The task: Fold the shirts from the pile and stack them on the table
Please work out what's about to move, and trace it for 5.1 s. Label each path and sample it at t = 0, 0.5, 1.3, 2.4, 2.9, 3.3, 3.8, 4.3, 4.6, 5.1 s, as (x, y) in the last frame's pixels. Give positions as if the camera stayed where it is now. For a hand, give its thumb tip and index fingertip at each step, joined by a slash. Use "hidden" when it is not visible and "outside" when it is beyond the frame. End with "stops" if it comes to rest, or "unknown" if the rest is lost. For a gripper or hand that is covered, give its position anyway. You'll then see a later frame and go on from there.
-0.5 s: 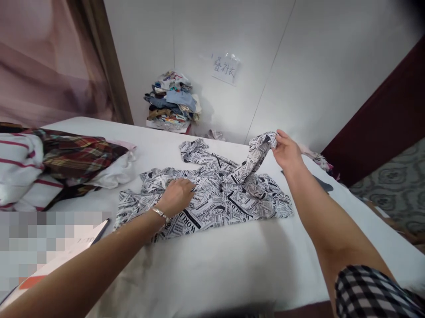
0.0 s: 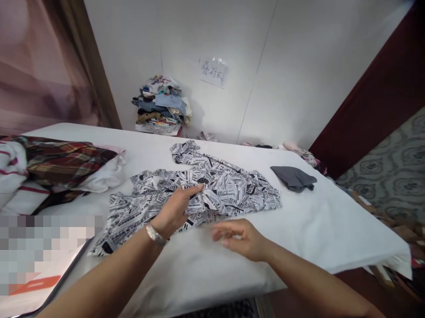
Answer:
black and white newspaper-print shirt: (196, 194) (202, 194) (202, 195) (209, 202) (210, 209) (209, 213) (203, 214) (204, 213) (203, 213) (199, 212)
left hand: (207, 180)/(209, 185) (200, 152)/(199, 154) unknown
right hand: (225, 238)/(216, 220) (247, 186)/(251, 180) (255, 204)/(252, 204) (277, 211)/(264, 209) (259, 200)/(252, 196) (195, 169)/(198, 169) (205, 159)/(205, 163) (205, 155)/(204, 152) (190, 168)/(187, 168) (194, 155)/(192, 157)

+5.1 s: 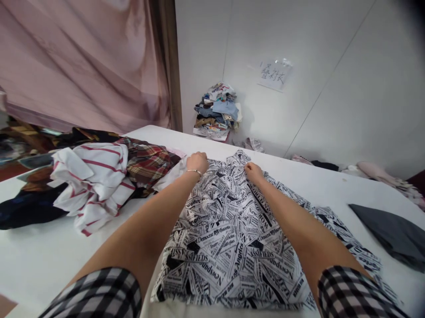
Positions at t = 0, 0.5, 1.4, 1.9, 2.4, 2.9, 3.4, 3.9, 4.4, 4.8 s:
black and white newspaper-print shirt: (246, 238) (246, 239) (249, 235) (256, 232) (254, 228) (246, 227) (251, 234) (258, 235) (263, 245) (260, 251)
left hand: (206, 162)/(206, 162) (219, 191)/(219, 187) (232, 211)/(230, 196) (232, 215)/(232, 200) (224, 211)/(222, 196) (225, 212)/(222, 196) (228, 197)/(224, 190) (226, 175)/(232, 170) (227, 179)/(227, 180) (217, 215)/(221, 220)
right hand: (246, 167)/(243, 168) (269, 174)/(269, 172) (313, 205)/(315, 206) (330, 208)/(330, 209) (270, 163)/(269, 161) (265, 159)/(264, 161) (318, 172)/(318, 174) (326, 175)/(328, 177) (382, 208)/(388, 213) (381, 261)/(374, 247)

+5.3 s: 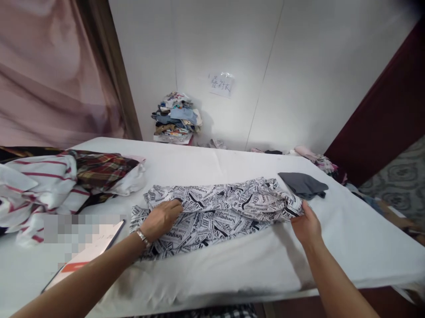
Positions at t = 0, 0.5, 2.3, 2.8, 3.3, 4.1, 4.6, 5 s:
black and white newspaper-print shirt: (212, 216) (212, 217) (208, 213) (206, 218) stops
left hand: (173, 212)/(180, 214) (177, 222)/(182, 224) (165, 180)/(176, 177) unknown
right hand: (301, 200)/(291, 197) (296, 186)/(293, 185) (239, 185)/(234, 182) (256, 179)/(254, 181) (260, 180)/(257, 180) (263, 182)/(259, 179) (265, 187)/(257, 181) (266, 185)/(263, 188)

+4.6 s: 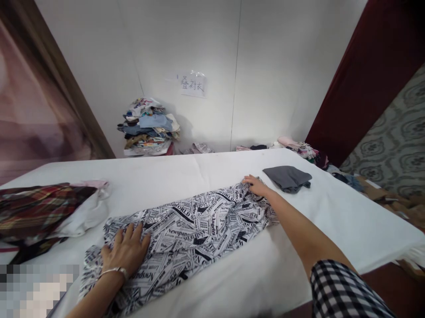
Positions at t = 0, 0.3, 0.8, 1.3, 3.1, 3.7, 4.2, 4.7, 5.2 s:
black and white newspaper-print shirt: (189, 237) (190, 234) (190, 233) (189, 236) (190, 233) (189, 233) (189, 235) (204, 230) (221, 226)
right hand: (251, 188)/(242, 184) (252, 186)/(249, 190) (249, 190)/(246, 191) (220, 201)/(219, 188) (251, 192)/(253, 190) (259, 188)/(256, 192) (257, 183)/(256, 184) (242, 192)/(243, 186) (189, 238)/(188, 222)

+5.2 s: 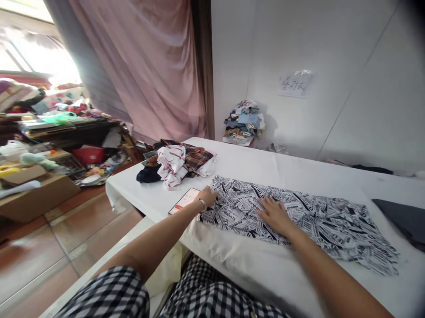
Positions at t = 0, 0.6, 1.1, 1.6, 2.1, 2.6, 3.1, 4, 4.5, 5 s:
black and white newspaper-print shirt: (289, 219) (296, 218) (316, 222) (309, 222) (297, 218) (267, 211) (289, 215) (284, 216) (281, 216) (295, 176)
right hand: (259, 210)/(259, 200) (256, 214)/(256, 204) (285, 194)/(284, 188) (268, 207)/(264, 197) (296, 216)/(294, 221) (256, 202)/(255, 196) unknown

